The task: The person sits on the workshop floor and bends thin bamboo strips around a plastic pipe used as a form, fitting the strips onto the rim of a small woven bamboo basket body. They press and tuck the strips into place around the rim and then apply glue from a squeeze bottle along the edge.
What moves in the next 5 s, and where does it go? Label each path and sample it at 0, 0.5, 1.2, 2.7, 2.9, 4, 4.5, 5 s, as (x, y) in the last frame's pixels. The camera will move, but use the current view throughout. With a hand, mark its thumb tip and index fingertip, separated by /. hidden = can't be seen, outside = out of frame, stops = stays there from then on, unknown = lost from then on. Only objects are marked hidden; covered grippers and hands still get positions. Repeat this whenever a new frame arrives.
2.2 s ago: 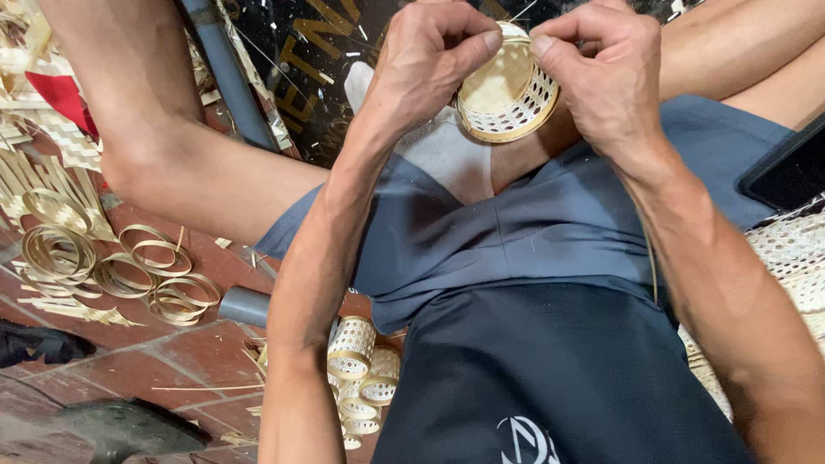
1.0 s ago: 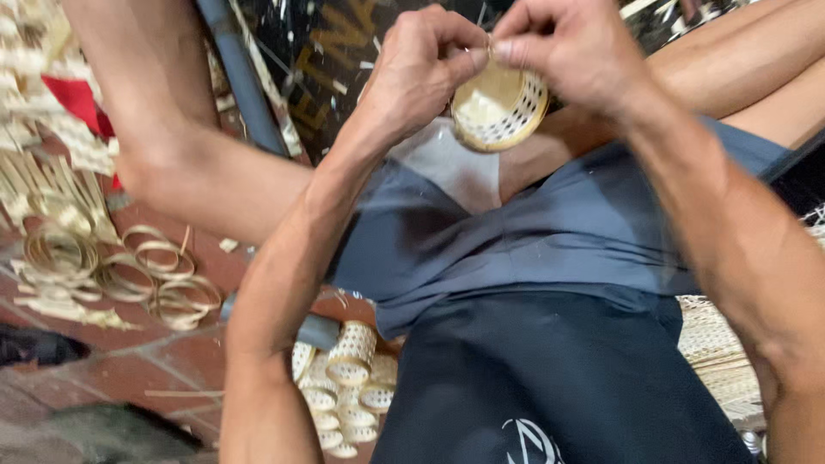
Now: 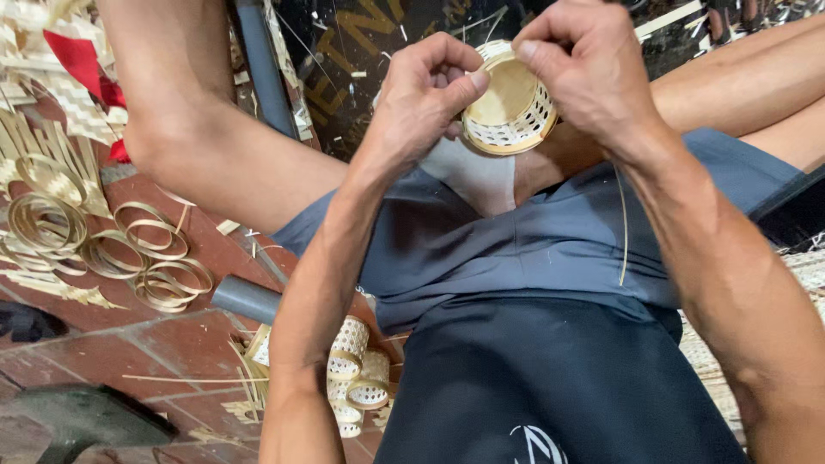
small woven bamboo basket: (508, 101) (501, 97) (516, 100) (516, 93) (511, 94) (519, 115) (516, 123) (508, 114)
thin bamboo strip: (503, 55) (490, 57) (500, 55) (600, 0) outside (522, 73) (517, 82) (533, 61)
left hand: (491, 72)/(485, 69) (472, 83)/(469, 79) (491, 57)/(487, 52) (491, 115)/(491, 104) (489, 109)/(488, 98) (506, 86)/(504, 81) (504, 90)/(501, 89) (494, 89)/(496, 80)
right hand: (515, 39)/(513, 42) (501, 42)/(501, 37) (482, 46)/(487, 39) (490, 97)/(496, 95) (506, 96)/(504, 91) (524, 65)/(525, 57) (522, 71)/(527, 69) (545, 77)/(549, 67)

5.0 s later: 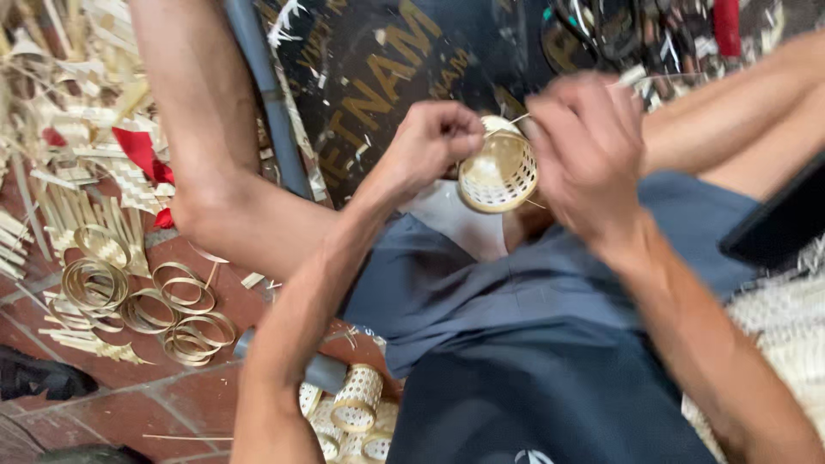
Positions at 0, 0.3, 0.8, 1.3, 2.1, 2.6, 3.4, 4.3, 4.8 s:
small woven bamboo basket: (496, 166) (499, 156) (497, 161) (499, 161) (506, 175) (509, 184) (509, 178) (502, 169) (500, 170)
thin bamboo strip: (511, 122) (532, 85) (504, 94) (498, 103) (486, 156) (490, 154) (517, 144) (527, 128) (507, 137)
left hand: (481, 146)/(483, 139) (472, 166)/(475, 149) (468, 171)/(474, 160) (470, 167)/(476, 151) (477, 167)/(477, 157) (485, 157)/(478, 159) (497, 150)/(498, 147) (477, 150)/(477, 149) (476, 153)/(476, 152)
right hand: (519, 135)/(522, 127) (489, 160)/(483, 159) (457, 144)/(463, 146) (472, 158)/(469, 152) (482, 142)/(489, 132) (467, 144)/(475, 132) (512, 131)/(515, 128) (472, 121)/(478, 123) (484, 122)/(494, 123)

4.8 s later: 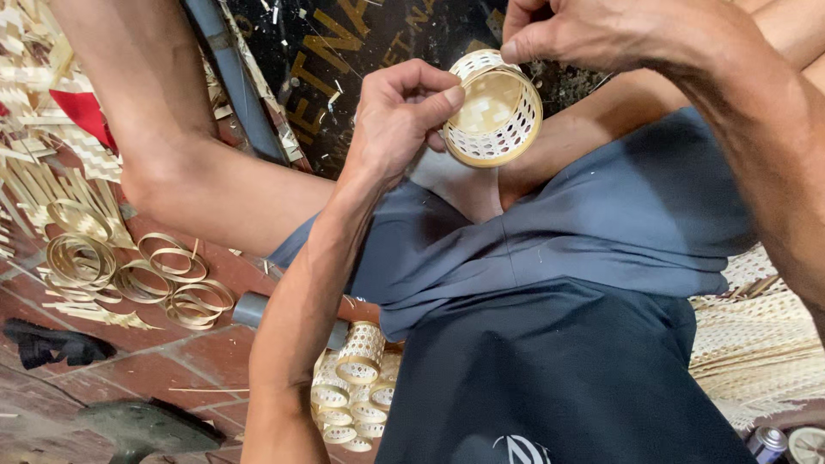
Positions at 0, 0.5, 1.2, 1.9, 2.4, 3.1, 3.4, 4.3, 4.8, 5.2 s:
thin bamboo strip: (496, 67) (499, 70) (488, 80) (513, 70) (496, 78) (516, 78) (505, 76) (497, 76) hidden hidden
left hand: (460, 90)/(461, 89) (459, 99)/(457, 98) (464, 109)/(463, 100) (490, 78)/(480, 76) (489, 78)/(479, 77) (492, 79)/(483, 78) (491, 82)/(480, 80) (487, 83)/(484, 80) (490, 83)/(493, 62) (483, 108)/(499, 72)
right hand: (464, 49)/(478, 49) (518, 38)/(516, 28) (510, 67)/(520, 61) (526, 59)/(529, 50) (530, 112)/(541, 100) (498, 7)/outside (495, 73)/(482, 53) (468, 79)/(471, 75) (463, 91)/(471, 38) (461, 59)/(472, 49)

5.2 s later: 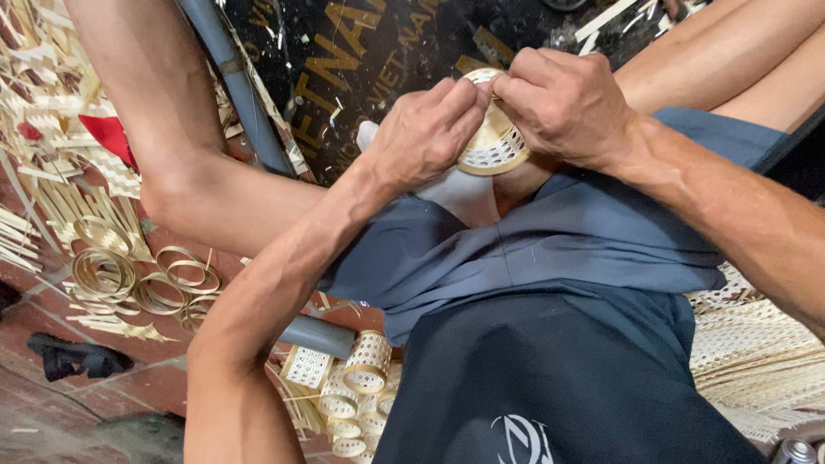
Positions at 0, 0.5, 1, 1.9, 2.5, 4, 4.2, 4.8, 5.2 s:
small woven bamboo basket: (491, 125) (492, 124) (490, 117) (480, 76) (492, 91) (517, 297) (515, 294) (519, 307) (528, 302)
left hand: (475, 120)/(488, 87) (468, 110)/(470, 86) (472, 113)/(485, 79) (453, 94)/(429, 61) (467, 83)/(457, 70) (476, 257)/(493, 240) (487, 305)/(496, 262) (503, 323)/(499, 288) (503, 317)/(495, 275)
right hand: (447, 76)/(456, 67) (457, 83)/(457, 72) (472, 82)/(480, 75) (515, 41)/(526, 50) (503, 28)/(533, 57) (530, 255)/(521, 232) (540, 275)/(522, 245) (550, 292)/(538, 268) (554, 285)/(552, 266)

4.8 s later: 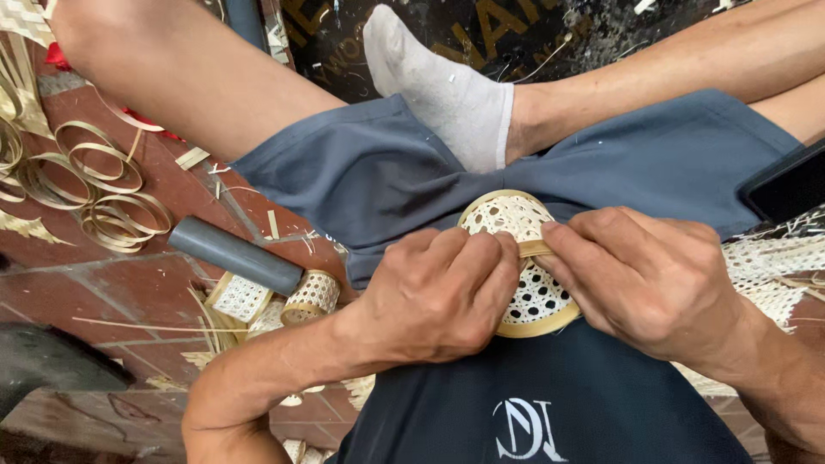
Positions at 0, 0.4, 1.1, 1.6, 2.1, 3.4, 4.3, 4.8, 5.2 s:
small woven bamboo basket: (521, 263) (528, 260) (523, 264) (544, 262) (546, 258) outside (511, 35) (502, 34) (502, 31)
left hand: (500, 276)/(507, 239) (498, 271)/(501, 226) (494, 269)/(482, 265) (502, 271)/(516, 224) (518, 264)/(522, 226) (471, 33)/outside (498, 8)/outside outside/(464, 10) (444, 6)/outside
right hand: (551, 254)/(551, 225) (554, 247)/(562, 226) (557, 240)/(565, 225) (567, 264)/(576, 231) (569, 245)/(578, 225) outside outside (537, 43)/outside (565, 24)/outside

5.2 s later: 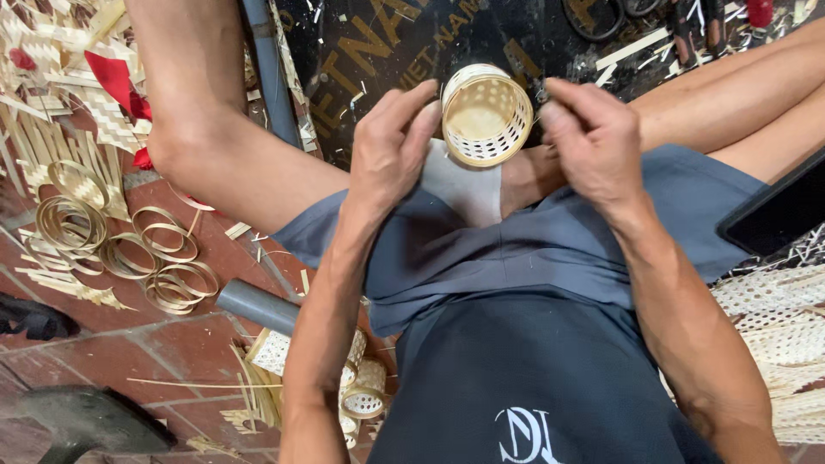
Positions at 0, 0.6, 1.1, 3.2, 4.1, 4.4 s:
small woven bamboo basket: (486, 116) (495, 119) (494, 121) (576, 131) (568, 174) (580, 191)
glue squeeze bottle with red nozzle: hidden hidden hidden hidden (736, 197) (722, 215)
left hand: (437, 103)/(434, 78) (460, 137)/(457, 105) (458, 149)/(453, 108) (555, 182)/(531, 80) (558, 227)/(533, 135) (559, 239)/(538, 144)
right hand: (539, 105)/(539, 77) (523, 124)/(536, 99) (520, 137)/(532, 97) unknown

